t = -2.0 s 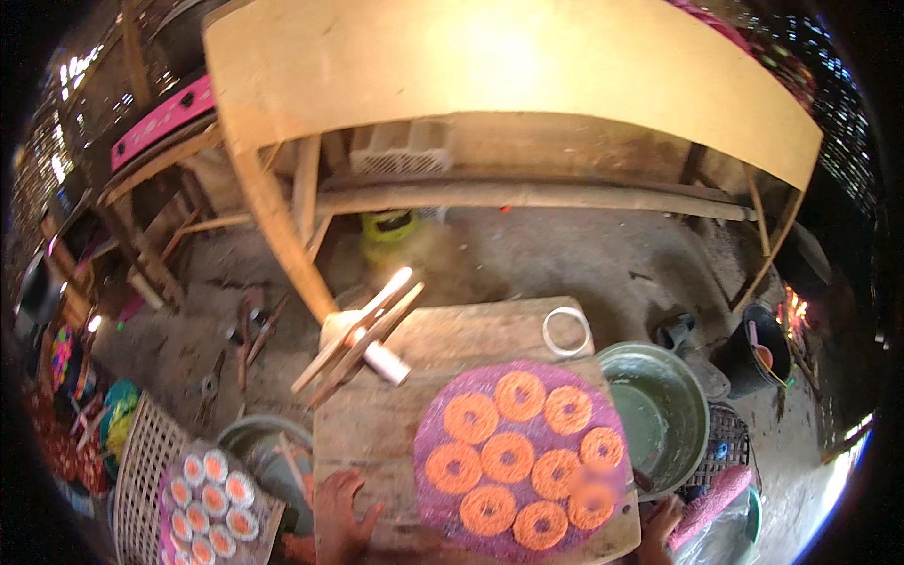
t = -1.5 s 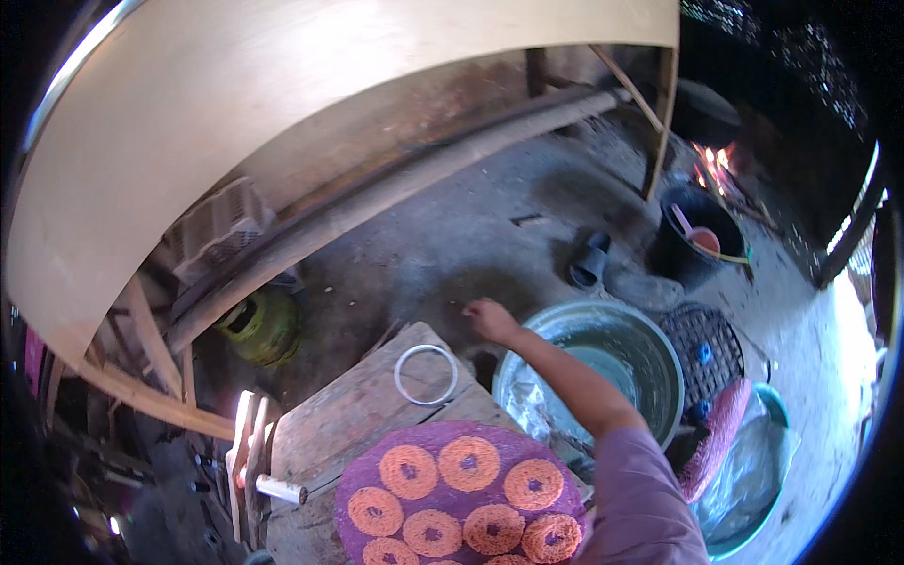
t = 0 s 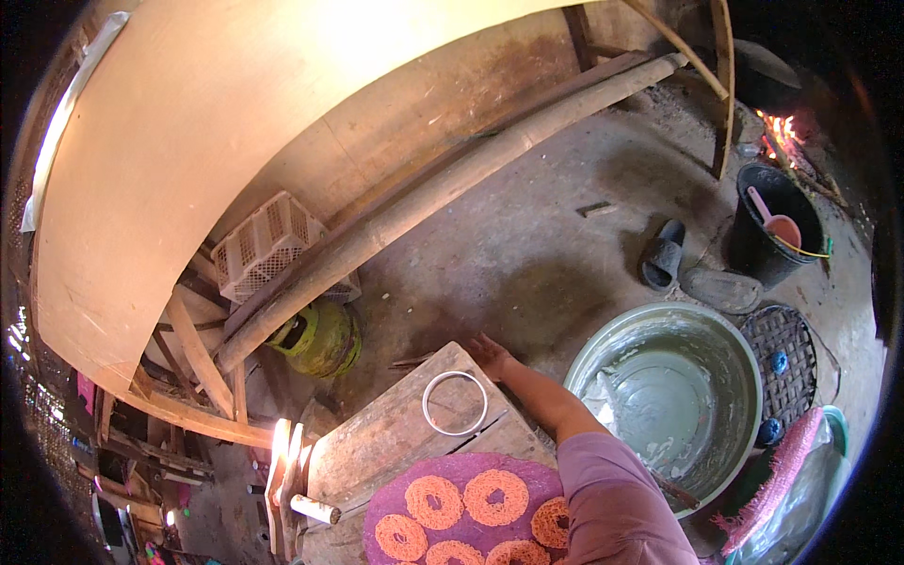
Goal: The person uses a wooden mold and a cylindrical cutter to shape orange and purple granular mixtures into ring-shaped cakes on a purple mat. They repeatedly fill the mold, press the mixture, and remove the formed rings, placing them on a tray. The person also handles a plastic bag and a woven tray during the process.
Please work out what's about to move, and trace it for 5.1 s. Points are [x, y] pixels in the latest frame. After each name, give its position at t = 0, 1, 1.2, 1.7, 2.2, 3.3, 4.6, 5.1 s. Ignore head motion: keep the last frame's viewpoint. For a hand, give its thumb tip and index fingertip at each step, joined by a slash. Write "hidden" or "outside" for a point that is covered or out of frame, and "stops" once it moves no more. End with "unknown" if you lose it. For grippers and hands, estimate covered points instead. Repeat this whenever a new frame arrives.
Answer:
wooden dough press with green nozzle: [421, 360] [769, 525] outside outside outside [349, 548] [297, 523] outside
left hand: outside [705, 546]/[746, 446] outside/[692, 462] [225, 540]/outside [201, 514]/[238, 548] [237, 497]/[269, 523] [201, 493]/[243, 501] outside

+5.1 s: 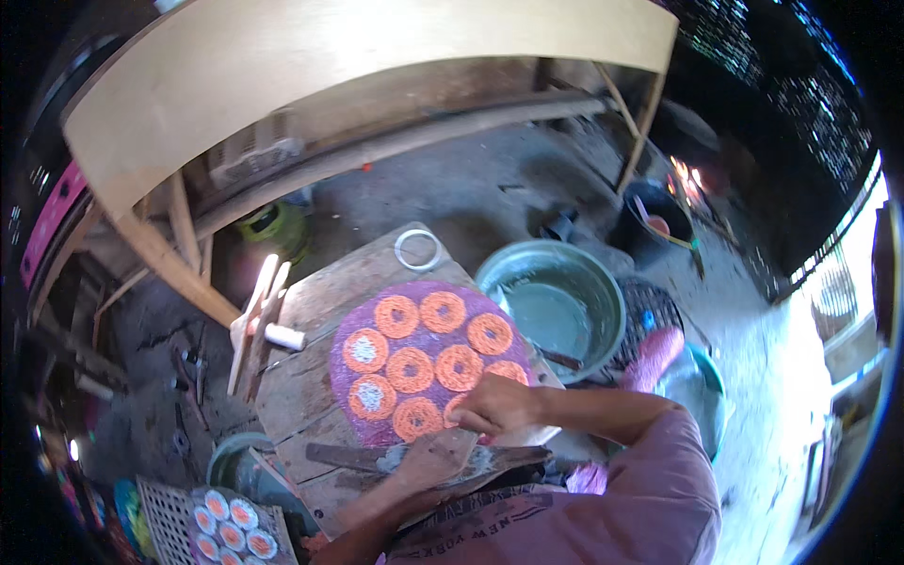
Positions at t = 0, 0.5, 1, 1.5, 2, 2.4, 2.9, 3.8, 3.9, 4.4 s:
wooden dough press with green nozzle: [438, 463] [470, 359] [512, 318] [241, 318] [177, 374] [176, 392] [343, 354] [269, 355] [268, 358] [297, 362]
flat knife-like spatula: [555, 359] [555, 359] [555, 359] [528, 363] [533, 315] [521, 342] [596, 323] [364, 363] [337, 316] [317, 362]
left hand: [462, 457]/[454, 439] [510, 453]/[507, 429] [437, 350]/[434, 315] [253, 312]/[245, 296] [192, 371]/[182, 354] [208, 387]/[204, 378] [353, 322]/[356, 293] [297, 335]/[273, 316] [294, 338]/[267, 316] [288, 334]/[274, 323]
right hand: [453, 424]/[466, 419] [463, 438]/[439, 403] [673, 251]/[658, 248] [534, 364]/[534, 363] [542, 336]/[537, 323] [532, 361]/[522, 352] [617, 342]/[598, 336] [464, 345]/[425, 315] [462, 330]/[428, 301] [396, 350]/[358, 328]

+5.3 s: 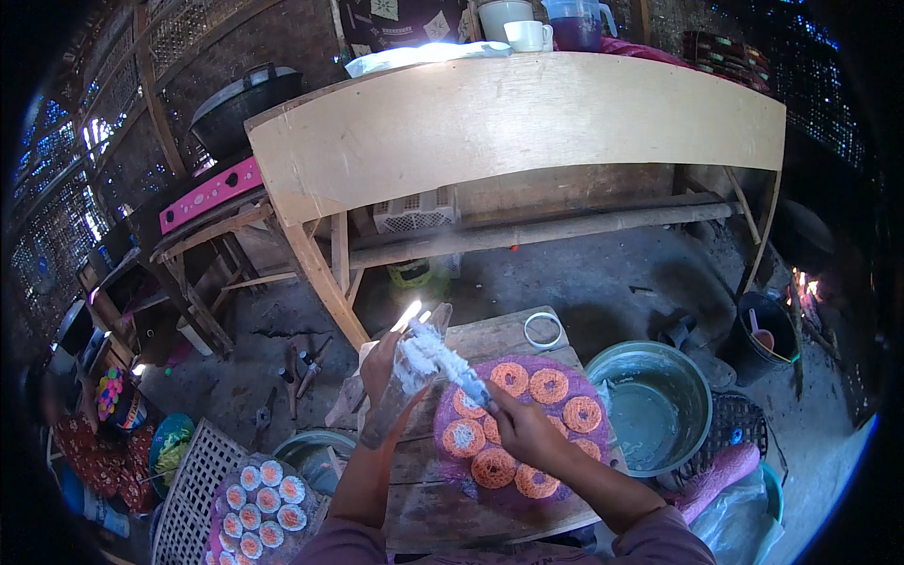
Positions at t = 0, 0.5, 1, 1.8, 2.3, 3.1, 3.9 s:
wooden dough press with green nozzle: [405, 374] [326, 381] [409, 419] [482, 454] [501, 431] [507, 428] [516, 380]
flat knife-like spatula: [459, 371] [646, 346] [613, 404] [581, 440] hidden hidden hidden
left hand: [432, 364]/[407, 337] [334, 375]/[326, 359] [371, 388]/[374, 373] [470, 487]/[486, 458] [493, 486]/[512, 429] [427, 377]/[452, 380] [433, 330]/[458, 332]
right hand: [495, 413]/[485, 383] [657, 394]/[656, 384] [613, 417]/[607, 421] [499, 474]/[505, 400] [568, 431]/[525, 451] [551, 423]/[551, 462] [559, 371]/[563, 410]

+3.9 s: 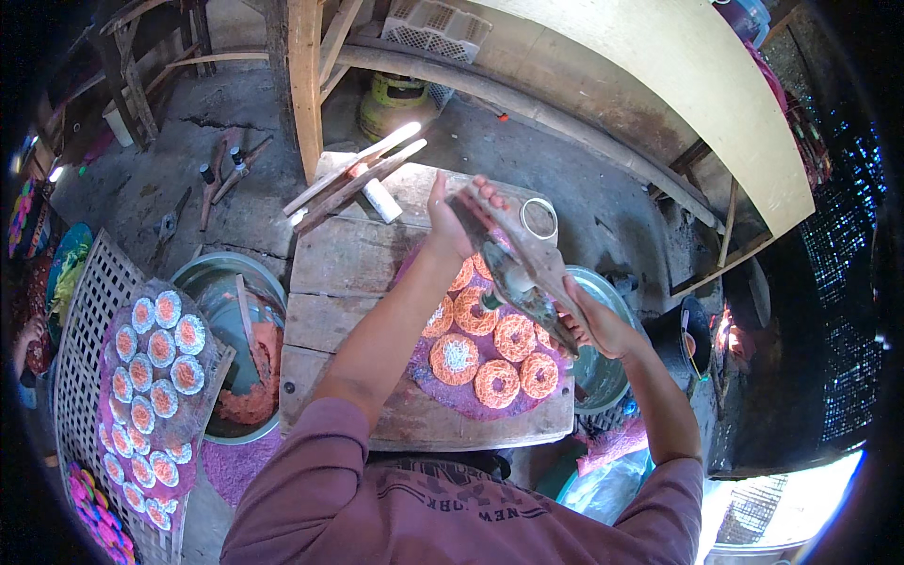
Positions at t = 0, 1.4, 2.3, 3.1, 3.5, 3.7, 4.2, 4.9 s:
wooden dough press with green nozzle: [520, 268] [556, 312] [540, 354] [584, 354] [578, 359] [576, 345] [581, 309] [581, 261]
left hand: [439, 166]/[474, 182] [494, 209]/[517, 232] [488, 243]/[510, 272] [538, 241]/[560, 273] [539, 254]/[553, 281] [549, 231]/[563, 268] [543, 207]/[560, 232] [535, 161]/[548, 187]
right hand: [571, 280]/[548, 320] [592, 330]/[568, 368] [579, 378]/[549, 410] [616, 375]/[587, 412] [608, 380]/[584, 416] [602, 376]/[572, 399] [613, 324]/[591, 363] [611, 282]/[592, 328]

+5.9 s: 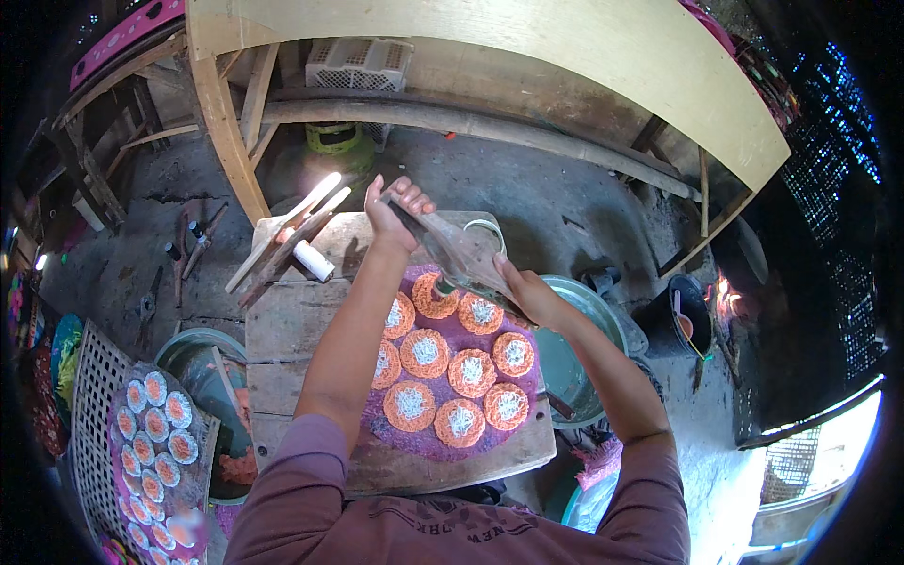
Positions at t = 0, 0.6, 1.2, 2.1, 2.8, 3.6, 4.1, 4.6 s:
wooden dough press with green nozzle: [459, 254] [440, 262] [414, 217] [416, 225] stops
round dark woven bamboo tray: [639, 399] [639, 399] [639, 399] [639, 399] [639, 399] [623, 394] [647, 395] [632, 379]
small blue plastic cup: [635, 402] [635, 402] [635, 402] [635, 402] [635, 402] [635, 402] [658, 398] [649, 407]
teal basin with clear plastic bag: [593, 501] [593, 501] [593, 501] [593, 501] [633, 512] stops
left hand: [379, 173]/[395, 193] [361, 186]/[376, 208] [332, 313]/[331, 302] [330, 349]/[321, 332] [324, 330]/[311, 315] [318, 334]/[306, 325] [326, 338]/[316, 330] [331, 338]/[319, 330]
right hand: [500, 255]/[503, 306] [477, 268]/[487, 309] [425, 237]/[467, 222] [542, 393]/[536, 391] [583, 452]/[590, 445] [588, 415]/[587, 413] [622, 402]/[626, 402] [607, 407]/[607, 403]

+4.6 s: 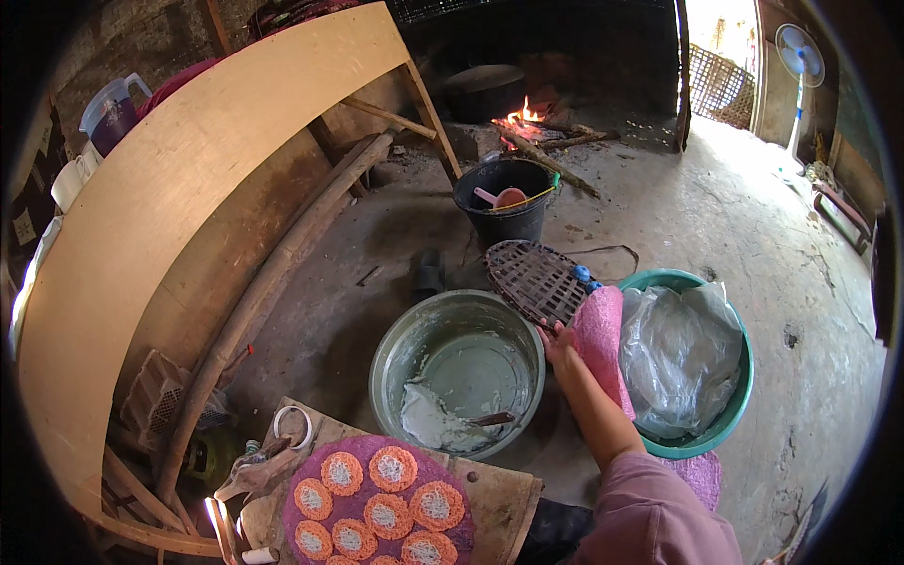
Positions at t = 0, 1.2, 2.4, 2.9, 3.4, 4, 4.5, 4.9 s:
round dark woven bamboo tray: [541, 284] [569, 231] [583, 357] [576, 363] stops
small blue plastic cup: [581, 274] [517, 151] [595, 281] [598, 281] [597, 278] [606, 394] [592, 480] [555, 524]
small blue plastic cup: [593, 287] [557, 148] [623, 298] [624, 295] [598, 283] [594, 405] [590, 485] [557, 526]
right hand: [562, 321]/[557, 320] [725, 212]/[714, 212] [656, 387]/[645, 387] [629, 290]/[636, 272] [594, 284]/[599, 261] [633, 377]/[596, 371] [593, 486]/[598, 469] [472, 422]/[471, 419]

